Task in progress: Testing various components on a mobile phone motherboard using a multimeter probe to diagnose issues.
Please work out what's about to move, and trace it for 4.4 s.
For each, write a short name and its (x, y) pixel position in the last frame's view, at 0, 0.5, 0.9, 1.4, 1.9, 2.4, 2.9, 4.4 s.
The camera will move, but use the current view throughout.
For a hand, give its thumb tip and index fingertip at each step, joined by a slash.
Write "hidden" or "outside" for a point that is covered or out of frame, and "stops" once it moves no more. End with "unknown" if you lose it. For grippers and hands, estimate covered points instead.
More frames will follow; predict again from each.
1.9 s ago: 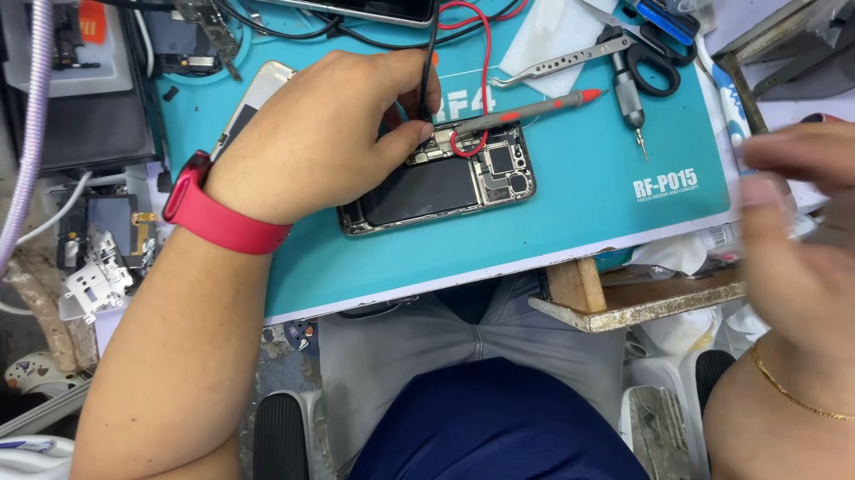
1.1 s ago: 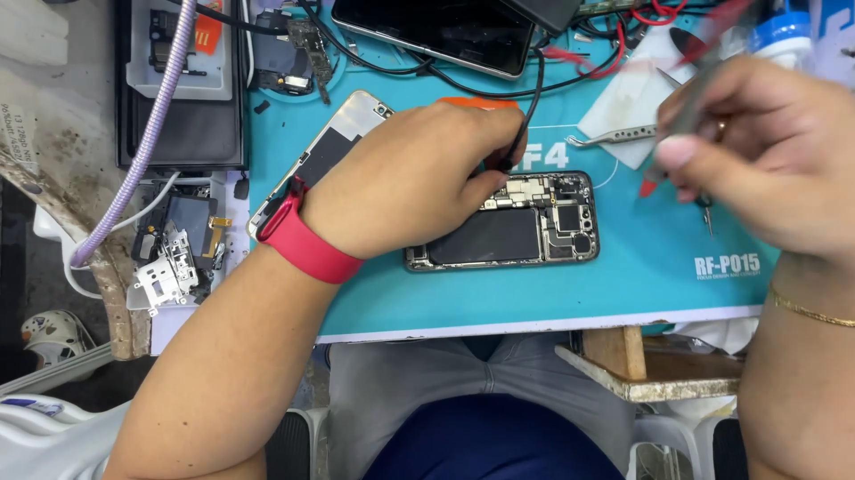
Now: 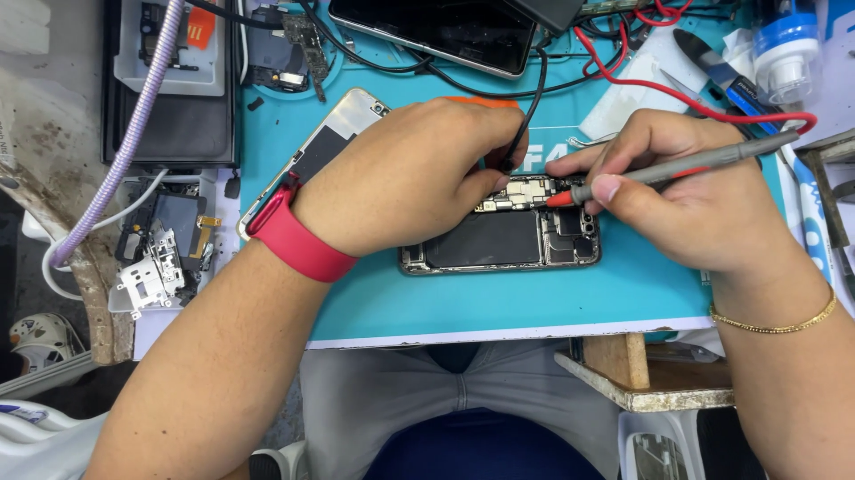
right hand: (590, 179)/(613, 190) (589, 179)/(610, 192) (588, 176)/(612, 192) (587, 179)/(606, 190) (591, 169)/(591, 167) (594, 167)/(598, 166) stops

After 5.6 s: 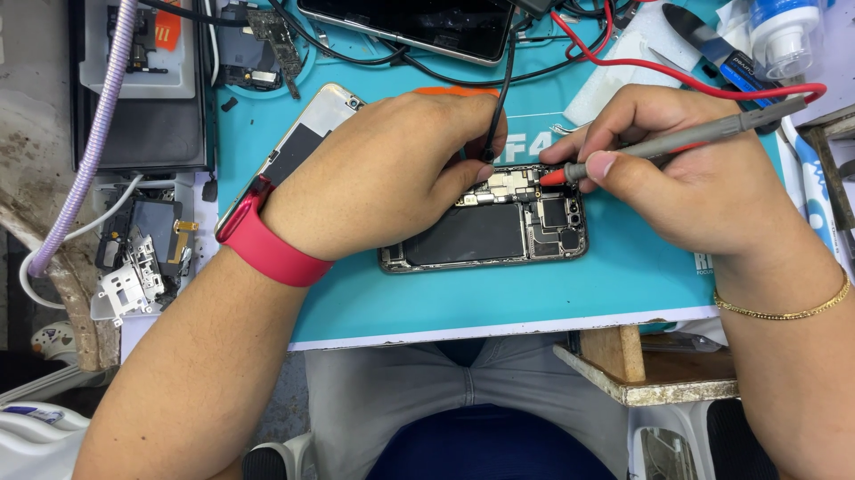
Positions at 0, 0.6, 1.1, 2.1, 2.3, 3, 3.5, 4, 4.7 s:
grey multimeter probe with red tip and lead: (672, 143) (671, 143) (671, 139) (665, 140) (666, 141) (643, 161) (634, 166) stops
right hand: (588, 158)/(592, 165) (584, 156)/(590, 163) (585, 152)/(592, 159) (576, 150)/(581, 152) (576, 150)/(580, 151) (566, 175)/(574, 168) (560, 183)/(567, 176) stops

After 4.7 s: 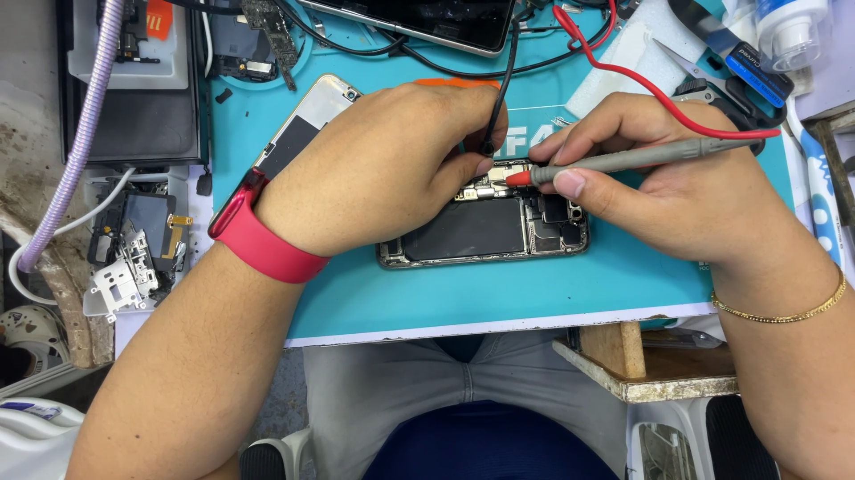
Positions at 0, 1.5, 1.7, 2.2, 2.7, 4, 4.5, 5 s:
grey multimeter probe with red tip and lead: (633, 159) (619, 163) (620, 163) (619, 163) (628, 162) (619, 167) (615, 168) (611, 170)
right hand: (560, 174)/(564, 165) (556, 178)/(553, 162) (555, 178)/(553, 162) (555, 179)/(553, 164) (558, 179)/(560, 167) (556, 185)/(553, 167) (554, 188)/(553, 168) (551, 191)/(548, 168)

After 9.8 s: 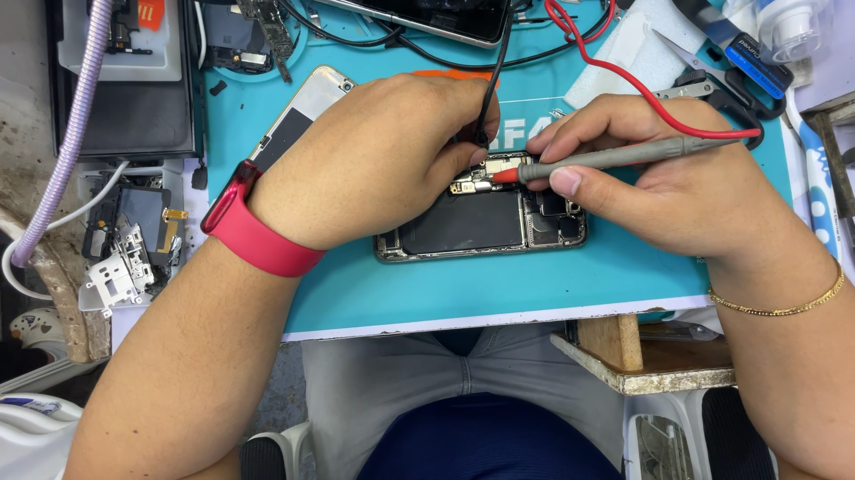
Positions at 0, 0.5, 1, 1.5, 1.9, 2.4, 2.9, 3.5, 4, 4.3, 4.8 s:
grey multimeter probe with red tip and lead: (616, 157) (617, 155) (620, 154) (621, 154) (624, 152) (625, 151) (637, 150) (628, 156) (625, 157) (630, 154) (679, 120)
right hand: (558, 175)/(553, 160) (557, 175)/(553, 159) (557, 172)/(554, 158) (558, 171)/(554, 157) (561, 171)/(559, 156) (561, 168)/(561, 155) (568, 162)/(562, 154) (559, 167)/(558, 159) (558, 167)/(558, 159) (561, 166)/(558, 157) (594, 133)/(586, 142)

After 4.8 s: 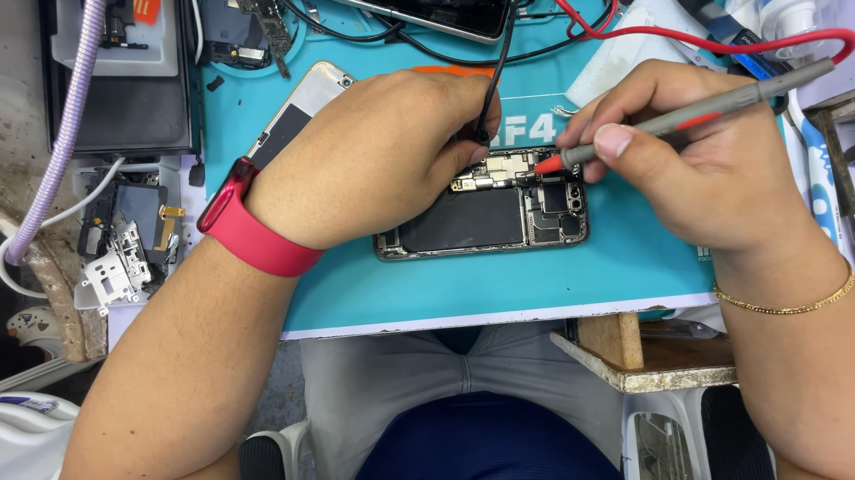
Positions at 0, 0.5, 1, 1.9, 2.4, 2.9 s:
grey multimeter probe with red tip and lead: (681, 117) (664, 127) (664, 130) (668, 129) (703, 108) (690, 119)
right hand: (596, 130)/(587, 139) (577, 141)/(585, 152) (577, 144)/(581, 156) (584, 141)/(584, 151) (582, 134)/(610, 142) (566, 148)/(593, 159)

